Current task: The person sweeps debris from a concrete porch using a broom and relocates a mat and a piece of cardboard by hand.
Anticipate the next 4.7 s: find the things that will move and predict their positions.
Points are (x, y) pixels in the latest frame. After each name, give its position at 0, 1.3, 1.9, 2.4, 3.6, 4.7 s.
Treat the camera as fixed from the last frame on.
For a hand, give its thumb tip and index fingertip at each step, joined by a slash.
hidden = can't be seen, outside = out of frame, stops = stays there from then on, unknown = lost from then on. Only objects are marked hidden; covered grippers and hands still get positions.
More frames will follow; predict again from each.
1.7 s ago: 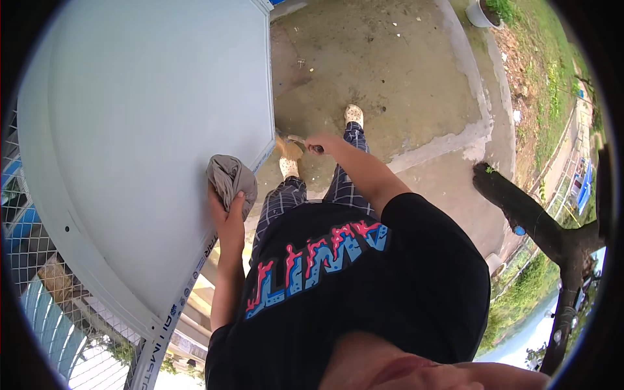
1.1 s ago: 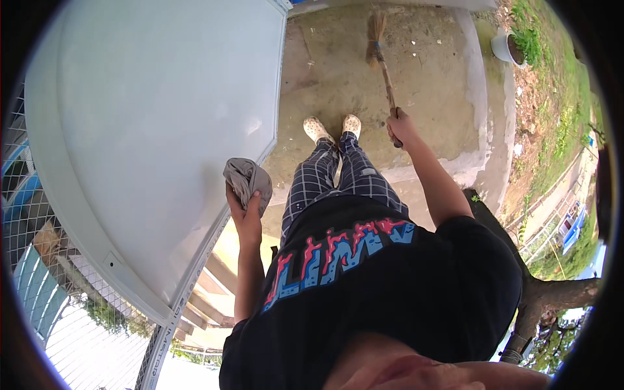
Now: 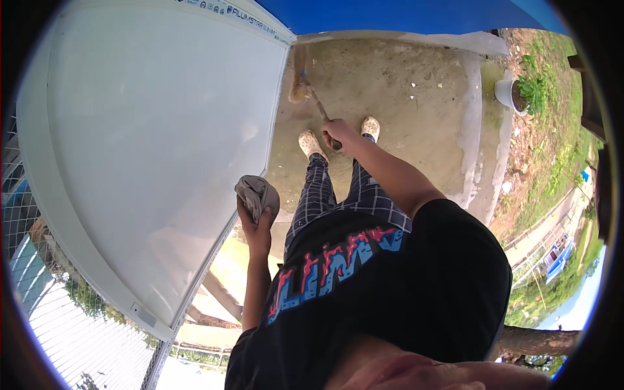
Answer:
straw broom with wooden handle: (314, 97) (435, 116) (401, 231) (436, 166) (491, 195) (484, 137)
crumpled gray cloth: (257, 197) (272, 153) (280, 142) (283, 148) (390, 171) (382, 169)
left hand: (267, 210)/(242, 193) (278, 166)/(258, 143) (277, 158)/(275, 129) (275, 164)/(279, 135) (385, 188)/(388, 158) (382, 188)/(373, 162)
right hand: (321, 121)/(325, 125) (427, 140)/(425, 142) (374, 245)/(371, 246) (423, 180)/(421, 185) (475, 224)/(474, 226) (468, 174)/(467, 175)

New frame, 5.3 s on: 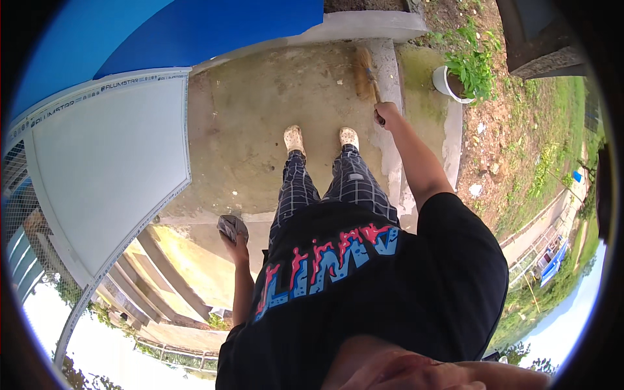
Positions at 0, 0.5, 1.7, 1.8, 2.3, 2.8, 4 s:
straw broom with wooden handle: (373, 86) (270, 92) (420, 65) (417, 74) (394, 117) (420, 124) (460, 138)
crumpled gray cloth: (232, 228) (271, 248) (259, 213) (258, 209) (254, 202) (313, 190) (377, 136)
left hand: (239, 233)/(221, 227) (278, 250)/(260, 250) unknown
right hand: (373, 109)/(375, 110) (296, 100)/(300, 100) (418, 83)/(420, 86) (418, 111)/(420, 113) (398, 129)/(400, 133) (433, 151)/(433, 153) (459, 134)/(461, 135)

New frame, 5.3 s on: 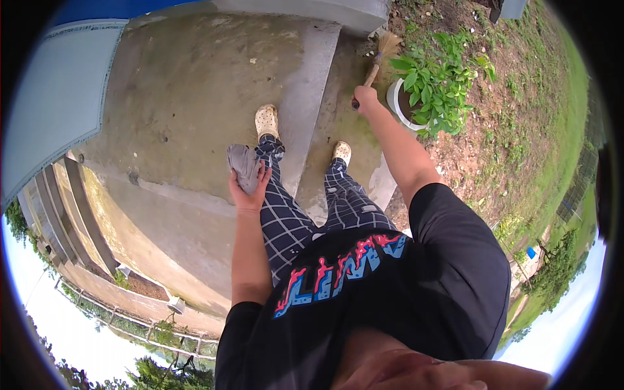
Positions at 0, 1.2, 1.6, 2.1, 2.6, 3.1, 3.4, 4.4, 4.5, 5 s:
straw broom with wooden handle: (375, 66) (394, 80) (373, 81) (422, 176) (411, 168) (403, 264) (351, 249) (350, 184) (354, 179) (419, 259)
crumpled gray cloth: (245, 166) (245, 159) (254, 156) (248, 162) (341, 146) (468, 151) (493, 142) (494, 194) (495, 195) (501, 199)
left hand: (233, 170)/(247, 158) (234, 161)/(250, 149) (241, 157)/(258, 146) (238, 166)/(249, 150) (334, 145)/(347, 139) (478, 151)/(468, 148) (501, 145)/(490, 139) (497, 198)/(490, 192) (498, 199)/(492, 192) (505, 205)/(500, 197)
right hand: (357, 91)/(358, 91) (388, 99)/(387, 101) (364, 113)/(363, 113) (392, 181)/(392, 183) (400, 176)/(399, 178) (373, 265)/(369, 263) (353, 234)/(353, 233) (371, 159)/(372, 161) (372, 162)/(370, 166) (411, 239)/(407, 238)

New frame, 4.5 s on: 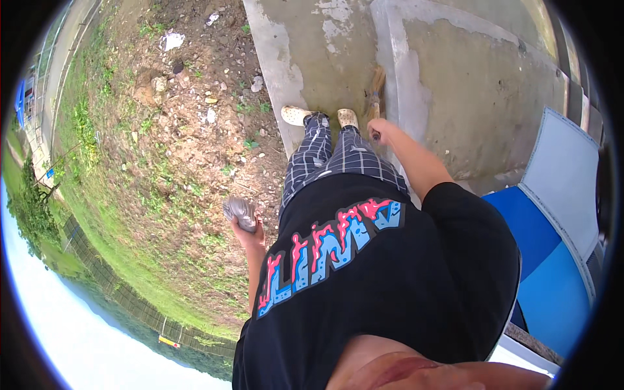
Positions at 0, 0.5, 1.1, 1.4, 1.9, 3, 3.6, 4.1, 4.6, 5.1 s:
straw broom with wooden handle: (376, 105) (238, 76) (257, 24) (234, 4) outside (465, 2) (527, 75) (540, 62) hidden hidden
crumpled gray cloth: (239, 214) (224, 216) (235, 204) (229, 158) (242, 121) (221, 8) outside outside hidden hidden
left hand: (234, 216)/(242, 209) (218, 220)/(224, 213) (227, 210)/(236, 202) (220, 162)/(230, 156) (231, 127)/(244, 119) (210, 2)/(224, 7) outside outside unknown
right hand: (370, 130)/(372, 128) (288, 95)/(295, 94) (267, 46)/(267, 44) (296, 4)/(294, 11) outside (450, 45)/(455, 52) (511, 95)/(510, 99) (535, 73)/(532, 74) unknown

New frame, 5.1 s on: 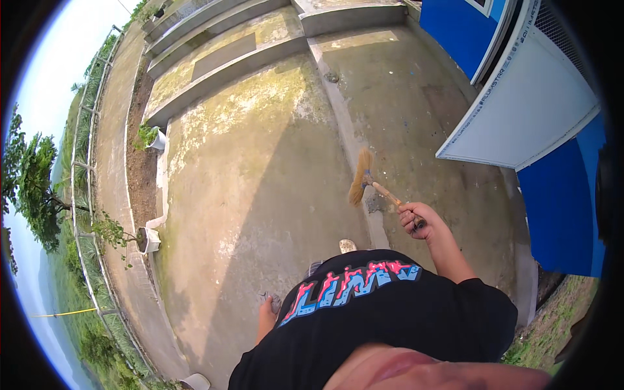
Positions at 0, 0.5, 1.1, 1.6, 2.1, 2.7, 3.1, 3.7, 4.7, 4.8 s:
straw broom with wooden handle: (380, 190) (349, 105) (340, 59) (322, 36) (289, 43) (286, 30) (277, 33) (282, 30) (288, 8) (283, 16)
crumpled gray cloth: (271, 301) (244, 216) (235, 116) (209, 112) (216, 57) (207, 59) (208, 55) (206, 58) (229, 34) (235, 28)
left hand: (272, 294)/(275, 296) (250, 212)/(252, 216) (239, 120)/(232, 121) (215, 117)/(209, 118) (217, 60)/(213, 62) (209, 61)/(202, 64) (210, 57)/(204, 61) (209, 61)/(202, 65) (230, 36)/(227, 39) (236, 29)/(233, 32)
right hand: (401, 208)/(407, 210) (367, 127)/(371, 127) (355, 66)/(356, 67) (314, 44)/(314, 44) (290, 44)/(290, 42) (286, 35)/(287, 33) (281, 36)/(281, 36) (286, 32)/(286, 31) (285, 16)/(287, 18) (282, 22)/(286, 24)

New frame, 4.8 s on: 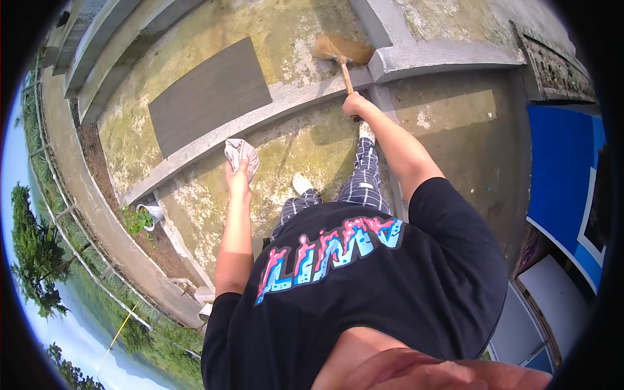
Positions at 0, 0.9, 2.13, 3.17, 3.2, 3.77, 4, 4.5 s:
straw broom with wooden handle: (344, 68) (413, 112) (476, 16) (361, 6) (362, 14) (313, 117) (363, 137) (231, 190)
crumpled gray cloth: (241, 156) (399, 47) stops
left hand: (246, 159)/(235, 153) (406, 61)/(389, 55) (327, 100)/(320, 85) (295, 185)/(283, 178) (298, 190)/(286, 184) (342, 266)/(334, 266) (310, 275)/(306, 274) (344, 303)/(340, 303)
right hand: (348, 105)/(354, 103) (462, 170)/(453, 160) (510, 87)/(503, 78) (404, 47)/(404, 44) (397, 49)/(397, 46) (372, 116)/(370, 119) (408, 147)/(408, 150) (266, 185)/(268, 179)

